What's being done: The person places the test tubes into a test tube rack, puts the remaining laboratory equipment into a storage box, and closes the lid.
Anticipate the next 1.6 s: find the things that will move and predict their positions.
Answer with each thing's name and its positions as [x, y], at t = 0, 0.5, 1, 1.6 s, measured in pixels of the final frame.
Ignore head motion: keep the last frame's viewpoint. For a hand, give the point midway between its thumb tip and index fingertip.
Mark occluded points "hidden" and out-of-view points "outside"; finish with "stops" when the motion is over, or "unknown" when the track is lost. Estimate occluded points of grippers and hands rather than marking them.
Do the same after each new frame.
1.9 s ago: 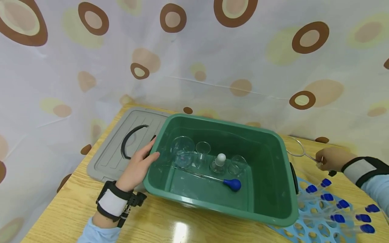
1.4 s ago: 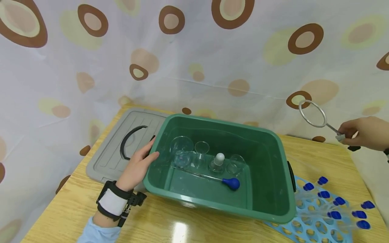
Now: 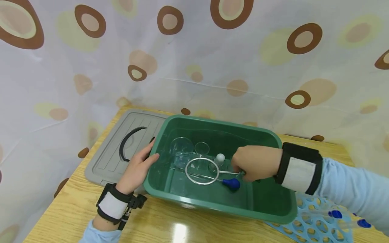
metal ring clamp: [215, 172] [197, 177] [191, 184] hidden
right hand: [249, 172] [223, 181] [215, 181] unknown

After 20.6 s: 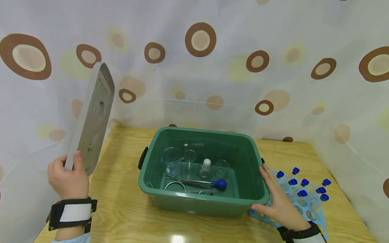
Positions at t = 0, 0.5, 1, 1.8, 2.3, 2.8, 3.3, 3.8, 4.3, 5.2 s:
gray box lid with black handle: [93, 118] [128, 110] [162, 121] [202, 160] [205, 160] [204, 162] stops
left hand: [84, 154] [106, 148] [133, 156] [170, 191] [170, 187] [170, 189] [170, 191] [170, 189] [142, 151] [154, 150]
right hand: [256, 179] [256, 179] [257, 180] [257, 181] [264, 179] [264, 180] [263, 181] [258, 189] [274, 172] [266, 164]

